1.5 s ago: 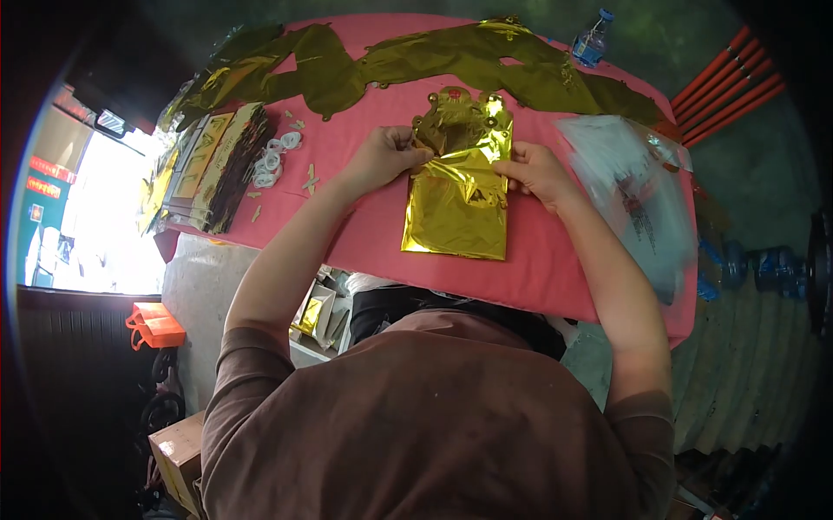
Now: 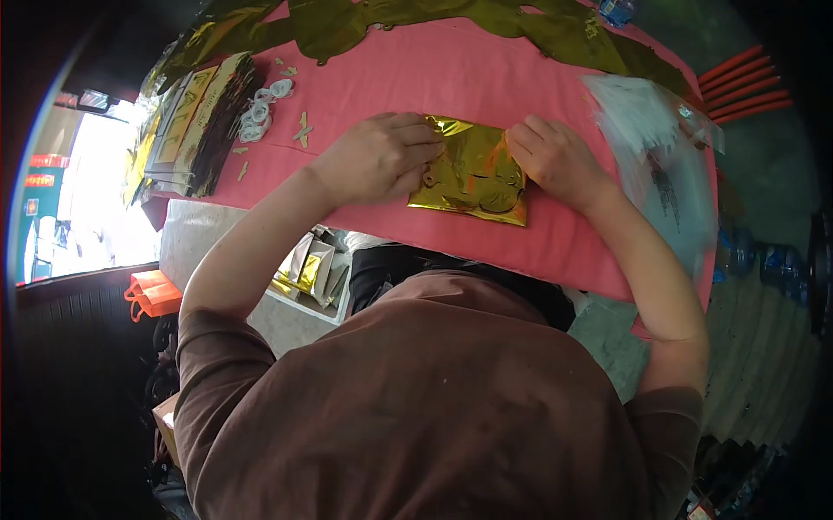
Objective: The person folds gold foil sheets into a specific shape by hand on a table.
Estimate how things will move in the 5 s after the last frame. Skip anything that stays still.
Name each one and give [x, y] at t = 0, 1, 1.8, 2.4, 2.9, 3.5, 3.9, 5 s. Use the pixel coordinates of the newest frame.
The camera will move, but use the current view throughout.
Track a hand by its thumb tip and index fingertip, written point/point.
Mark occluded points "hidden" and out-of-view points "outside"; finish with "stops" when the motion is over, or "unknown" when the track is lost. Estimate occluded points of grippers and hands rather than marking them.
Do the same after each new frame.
gold foil sheet: [471, 169] [454, 168] stops
left hand: [417, 172]/[441, 150] [422, 200]/[439, 150] [408, 131]/[435, 112] [420, 131]/[425, 121] [422, 138]/[428, 128] [418, 138]/[430, 129] [415, 146]/[436, 129] [395, 162]/[432, 138]
right hand: [524, 156]/[514, 143] [476, 178]/[474, 125] [476, 178]/[476, 127] [474, 180]/[465, 132] unknown

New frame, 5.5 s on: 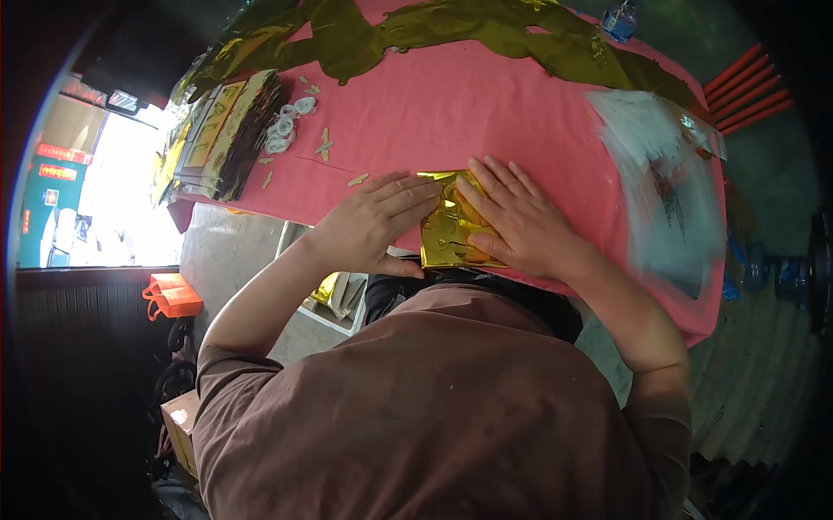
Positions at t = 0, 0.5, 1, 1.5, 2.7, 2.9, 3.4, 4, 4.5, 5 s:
gold foil sheet: [461, 221] [482, 214] [499, 113] [513, 121] [506, 123] [505, 125] [505, 126] [493, 134] [486, 144] [487, 143]
cardboard backing card: hidden hidden hidden hidden [194, 124] [190, 123] [157, 75] [365, 161] [378, 180] [378, 180]
left hand: [419, 261]/[438, 199] [425, 215]/[442, 194] [462, 145]/[467, 148] [473, 146]/[488, 145] [266, 73]/[256, 57] [259, 68]/[251, 69] [137, 72]/[135, 59] [393, 71]/[393, 71] [376, 100]/[378, 94] [303, 100]/[302, 97]
right hand: [475, 234]/[464, 178] [562, 137]/[504, 136] [525, 146]/[507, 134] [528, 151]/[525, 130] [524, 150]/[520, 136] [523, 152]/[519, 138] [521, 154]/[518, 134] [518, 165]/[514, 139] [509, 175]/[500, 148] [510, 175]/[503, 153]

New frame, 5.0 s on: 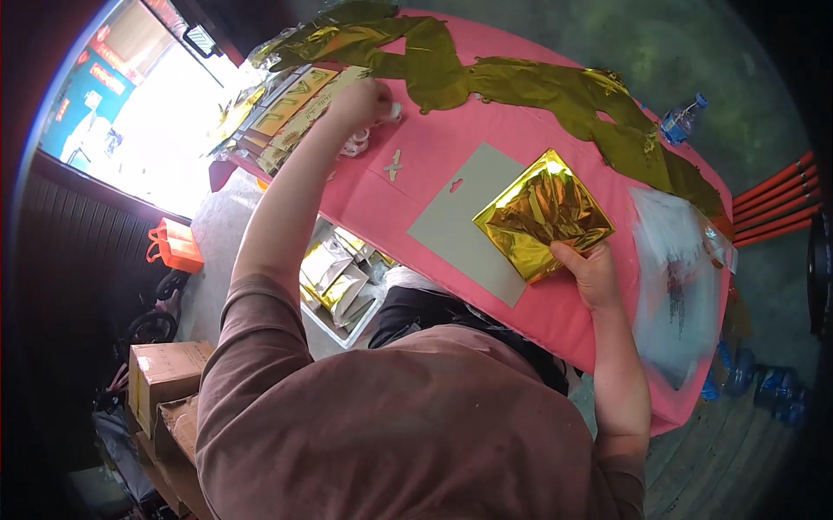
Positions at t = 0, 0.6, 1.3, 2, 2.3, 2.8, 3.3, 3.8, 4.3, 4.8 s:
gold foil sheet: [543, 214] [544, 215] [544, 215] [576, 200] [585, 195] [568, 205] [518, 224] stops
white ribbon coil: [389, 112] [387, 94] [405, 92] [482, 205] [483, 204] [483, 204] hidden hidden hidden hidden
left hand: [385, 114]/[383, 110] [379, 85]/[377, 86] [403, 91]/[403, 87] [474, 199]/[477, 189] [467, 209]/[475, 187] [480, 206]/[484, 187] [501, 235]/[513, 212] [499, 247]/[515, 210] [500, 244]/[516, 209] [493, 248]/[513, 208]
right hand: [554, 247]/[553, 227] [556, 244]/[552, 230] [555, 246]/[551, 230] [583, 231]/[588, 203] [592, 223]/[594, 198] [584, 227]/[582, 203] [527, 234]/[521, 225] [539, 231]/[544, 223] [525, 264]/[552, 206] unknown

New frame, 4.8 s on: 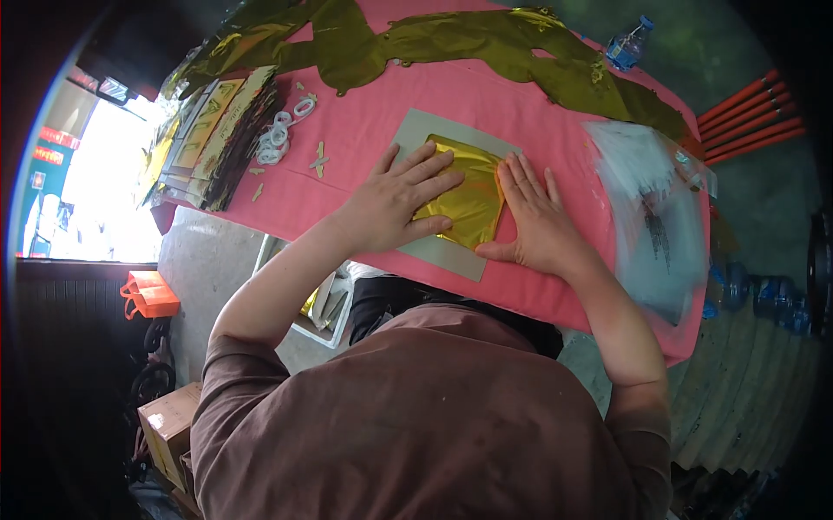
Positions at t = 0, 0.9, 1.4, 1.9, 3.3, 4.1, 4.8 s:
gold foil sheet: [462, 191] [535, 212] [533, 211] [526, 206] stops
clear plastic bag: hidden [657, 231] [657, 231] [666, 237] [670, 239] [390, 156] [396, 147]
left hand: [443, 222]/[456, 174] [526, 241]/[539, 194] [516, 229]/[532, 178] [627, 240]/[645, 239] [619, 224]/[628, 228] [310, 131]/[325, 128] [431, 211]/[427, 187]

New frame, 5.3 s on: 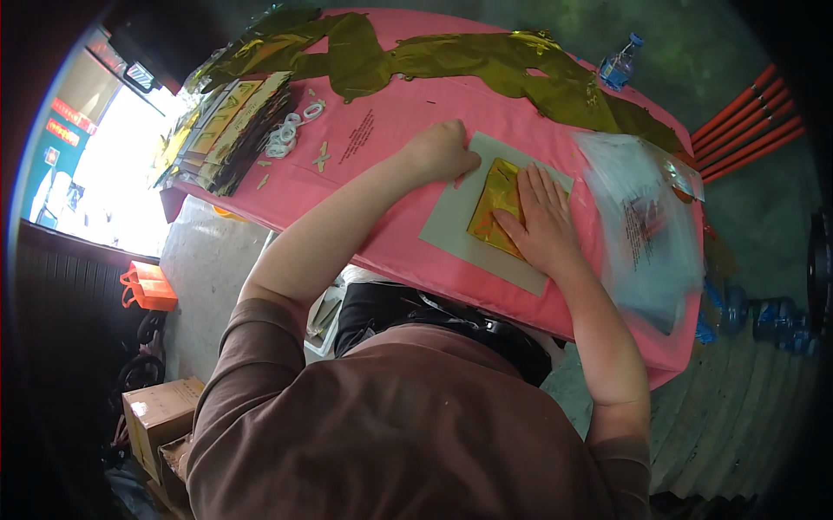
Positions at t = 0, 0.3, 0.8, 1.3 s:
left hand: [474, 163]/[458, 148] [472, 147]/[460, 138] [477, 153]/[461, 154] [419, 126]/[406, 122]

